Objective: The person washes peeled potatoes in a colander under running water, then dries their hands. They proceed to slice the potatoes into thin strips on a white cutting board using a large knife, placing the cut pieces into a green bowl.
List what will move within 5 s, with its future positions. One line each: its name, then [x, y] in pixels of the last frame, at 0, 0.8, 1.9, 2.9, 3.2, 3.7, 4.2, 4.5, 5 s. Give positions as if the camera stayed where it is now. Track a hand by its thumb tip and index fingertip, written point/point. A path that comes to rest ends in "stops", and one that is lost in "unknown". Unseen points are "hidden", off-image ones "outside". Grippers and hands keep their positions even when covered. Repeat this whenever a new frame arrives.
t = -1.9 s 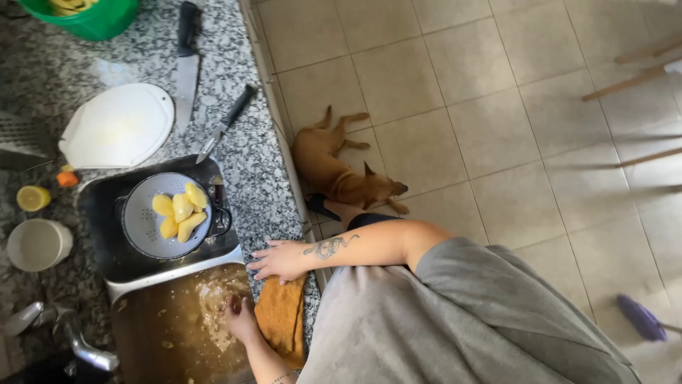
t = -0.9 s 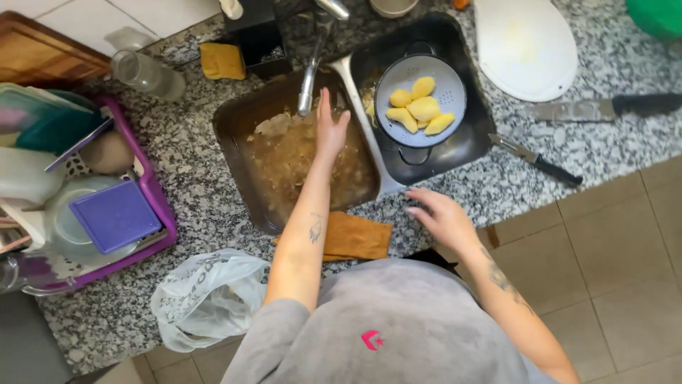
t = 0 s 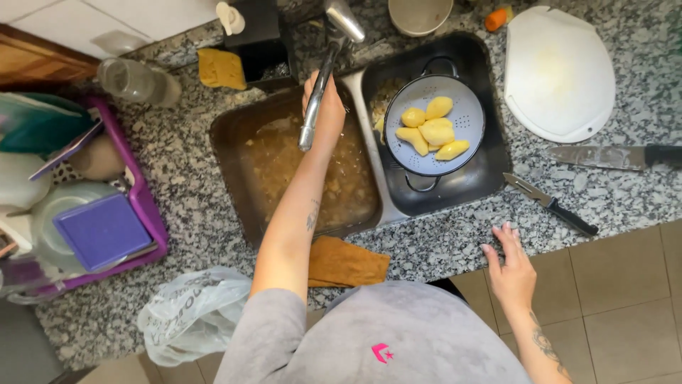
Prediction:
chrome swivel faucet: [317, 101] [290, 89] [307, 121] stops
left hand: [330, 86]/[326, 69] [302, 63]/[308, 57] [324, 204]/[323, 202] [323, 227]/[322, 225] [326, 233]/[327, 233] [321, 233]/[323, 231] [322, 233]/[324, 233] [318, 232]/[321, 232] [316, 232]/[318, 231]
right hand: [485, 246]/[493, 229] [502, 252]/[501, 233] [497, 257]/[500, 234] [485, 255]/[495, 235] [487, 258]/[497, 233] [484, 264]/[496, 237] stops

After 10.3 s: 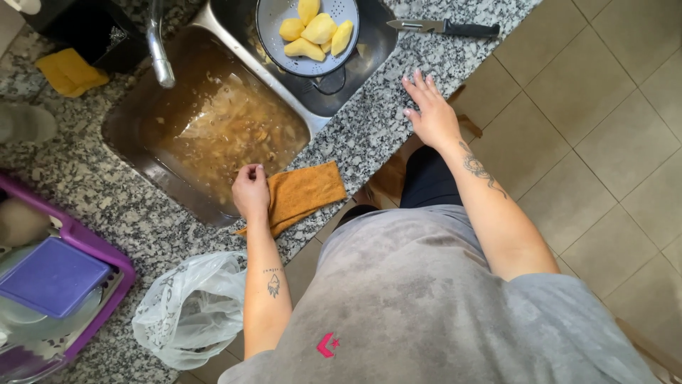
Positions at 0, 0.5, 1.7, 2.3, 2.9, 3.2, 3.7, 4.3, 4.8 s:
chrome swivel faucet: [159, 53] [159, 53] [159, 53] [159, 53] [159, 53] [159, 53] outside outside outside
left hand: [258, 168]/[262, 169] [261, 167]/[263, 169] [262, 168]/[263, 169] [260, 171]/[261, 171] [261, 166]/[259, 164] [194, 111]/[138, 95] outside outside outside
right hand: [407, 110]/[404, 78] [406, 111]/[404, 79] [406, 111]/[403, 79] [405, 114]/[403, 82] [404, 116]/[400, 84] [404, 116]/[400, 85] [278, 37]/[274, 34] [236, 5]/[233, 13] [291, 52]/[282, 14]

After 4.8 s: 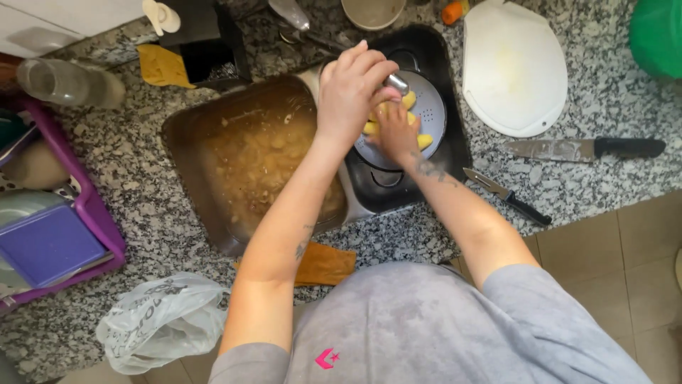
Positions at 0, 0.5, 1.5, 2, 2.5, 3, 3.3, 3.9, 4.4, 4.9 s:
large black-handled knife: [584, 149] [584, 149] [584, 149] [584, 149] [582, 147] [625, 157] [386, 142] [373, 150] [355, 123] [425, 152]
chrome swivel faucet: [362, 63] [356, 57] [363, 67] [351, 101] stops
bunch of peeled potatoes: [399, 122] [390, 124] [383, 124] [392, 120] stops
left hand: [401, 95]/[394, 67] [401, 95]/[395, 65] [403, 101]/[396, 75] [353, 62]/[348, 42] [315, 53]/[332, 5] [348, 53]/[328, 13] [333, 55]/[320, 33] [334, 50]/[326, 50] [335, 51]/[326, 66] [335, 99]/[322, 58]
right hand: [368, 135]/[379, 104] [370, 92]/[376, 100] [396, 117]/[394, 106] [388, 171]/[386, 163] [624, 146]/[618, 136] [664, 173]/[671, 152] [429, 153]/[429, 135] [394, 156]/[397, 169] [379, 140]/[383, 129] [472, 160]/[455, 143]

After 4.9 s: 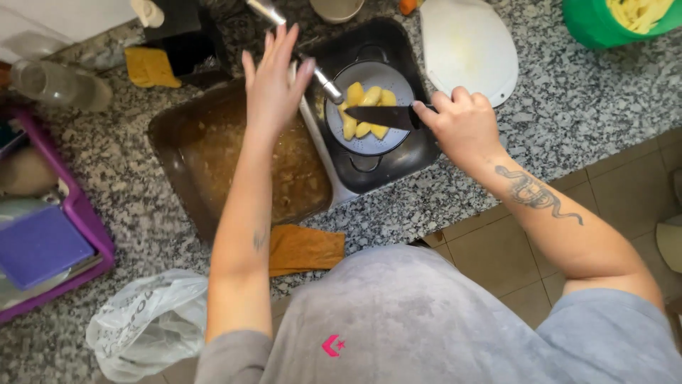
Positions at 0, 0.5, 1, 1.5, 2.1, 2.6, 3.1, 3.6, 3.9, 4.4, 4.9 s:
large black-handled knife: [396, 117] [406, 141] [392, 168] [404, 168] [398, 168] [481, 130] [614, 59] [616, 56] [607, 68] [608, 89] [590, 79]
orange cloth: [305, 250] [303, 246] [327, 247] [356, 250] [367, 240] [431, 209] [412, 209] [412, 215] [403, 216] [420, 202] [435, 190]
left hand: [309, 67]/[295, 32] [298, 269]/[322, 255] [318, 268]/[339, 257] [351, 272]/[371, 263] [372, 263]/[392, 249] [434, 233]/[451, 216] [466, 233]/[446, 191] [453, 230]/[439, 197] [443, 221]/[430, 198] unknown
right hand: [437, 115]/[420, 100] [412, 174]/[415, 161] [386, 204]/[394, 192] [392, 202]/[398, 193] [393, 202]/[399, 192] [484, 162]/[486, 147] [608, 89]/[601, 77] [610, 85]/[601, 77] [597, 86]/[589, 72] [606, 95]/[602, 88] [594, 87]/[596, 82]

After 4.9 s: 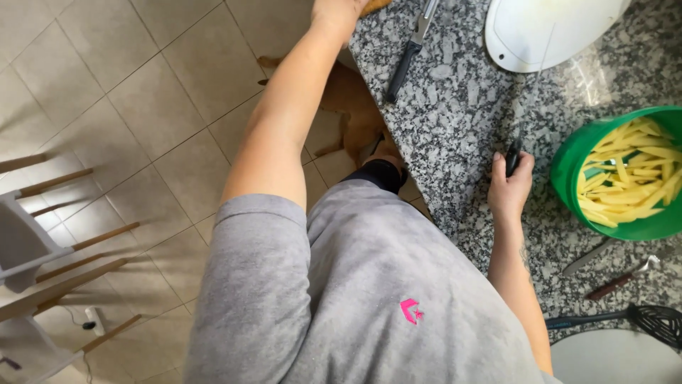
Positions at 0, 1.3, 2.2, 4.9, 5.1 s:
large black-handled knife: [522, 112] [527, 98] [569, 70] hidden [594, 156]
white cutting board: [552, 27] [496, 94] [494, 82] hidden [514, 102]
orange cloth: [375, 5] outside outside [387, 112] [387, 112]
black-handled peeler: [412, 49] [412, 49] [412, 49] [381, 24] [374, 26]
left hand: [325, 38]/outside [380, 33]/[385, 6] outside [411, 81]/[419, 72] [368, 68]/[375, 57]
right hand: [503, 155]/[509, 159] [503, 142]/[527, 153] [523, 118]/[547, 123] unknown

